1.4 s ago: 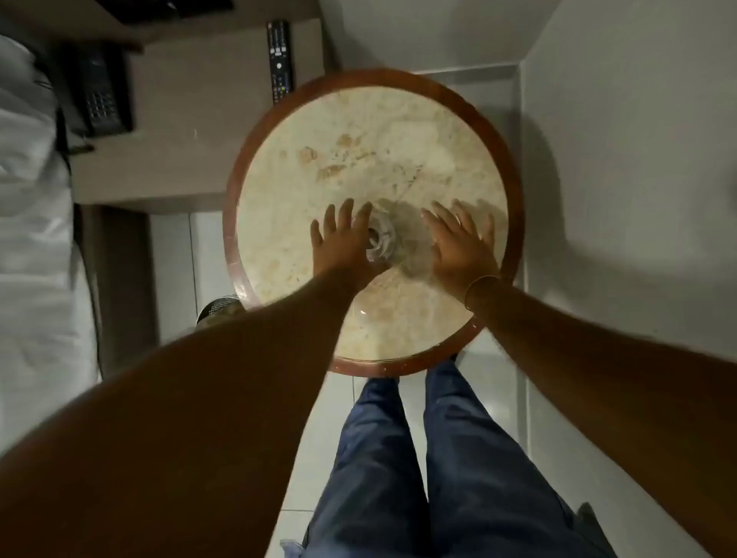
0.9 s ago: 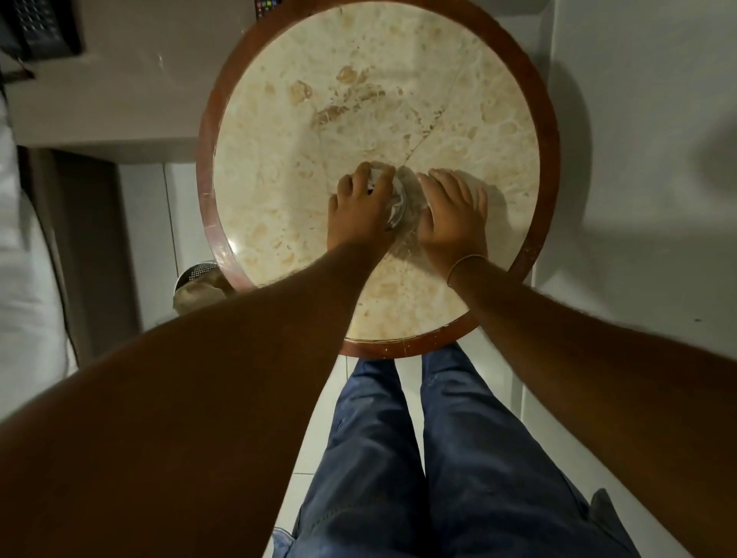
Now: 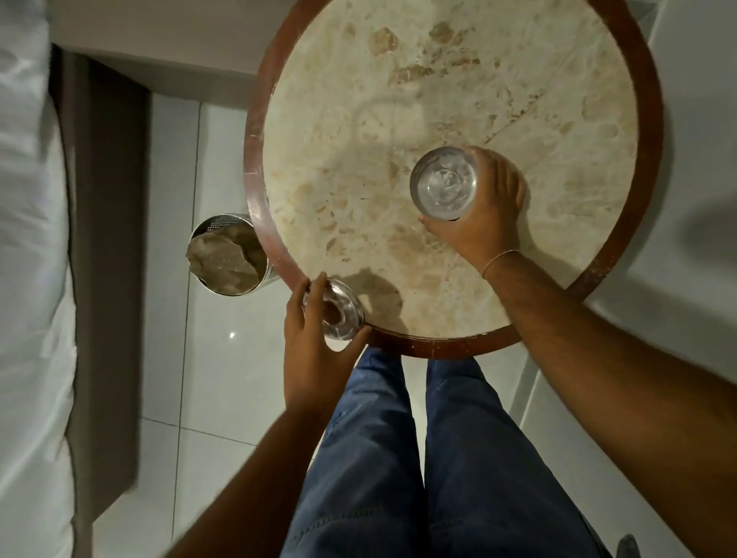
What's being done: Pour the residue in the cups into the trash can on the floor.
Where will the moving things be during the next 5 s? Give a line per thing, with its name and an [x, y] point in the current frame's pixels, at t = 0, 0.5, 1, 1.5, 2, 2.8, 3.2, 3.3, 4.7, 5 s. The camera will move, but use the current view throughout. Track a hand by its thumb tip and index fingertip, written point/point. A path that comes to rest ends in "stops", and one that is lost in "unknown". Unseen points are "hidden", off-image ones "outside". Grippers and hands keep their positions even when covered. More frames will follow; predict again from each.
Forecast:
steel ring-shaped lid with center hole: [334, 309] [312, 334] [255, 378] [234, 386] [261, 379] [216, 356] [215, 325] [214, 329] [249, 343] [211, 336]
shallow stainless steel cup: [444, 183] [382, 184] [180, 232] [165, 286] [170, 297] [190, 292] [174, 275] [173, 270] [176, 284] [164, 256]
left hand: [371, 329]/[319, 275] [350, 343]/[293, 303] [293, 371]/[227, 356] [258, 369]/[205, 373] [279, 367]/[238, 370] [245, 337]/[167, 352] [250, 313]/[168, 308] [248, 314]/[161, 322] [270, 336]/[229, 334] [231, 326]/[185, 332]
right hand: [421, 214]/[469, 157] [358, 229]/[392, 155] [185, 281]/[169, 196] [180, 310]/[162, 274] [190, 319]/[180, 286] [202, 303]/[186, 284] [158, 281]/[170, 273] [148, 279]/[166, 262] [178, 309]/[156, 259] [127, 240]/[168, 250]

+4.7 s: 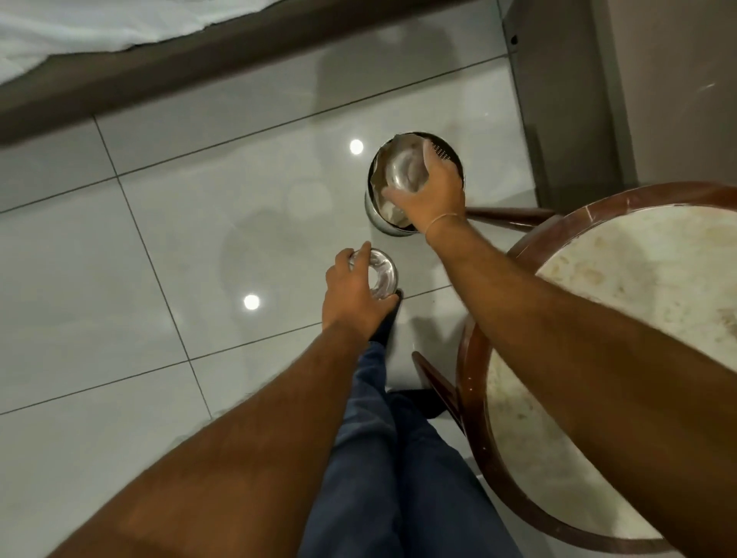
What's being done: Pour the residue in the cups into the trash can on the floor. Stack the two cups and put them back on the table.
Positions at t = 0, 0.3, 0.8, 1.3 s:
steel ring-shaped lid with center hole: [372, 274] [380, 242] [648, 333] [730, 447]
shallow stainless steel cup: [408, 167] [477, 163] [614, 339] [691, 442]
left hand: [398, 296]/[365, 244] [410, 263]/[363, 206] [649, 387]/[690, 285] [707, 494]/outside
right hand: [382, 183]/[425, 130] [514, 131]/[465, 154] [673, 325]/[598, 300] outside/[686, 401]

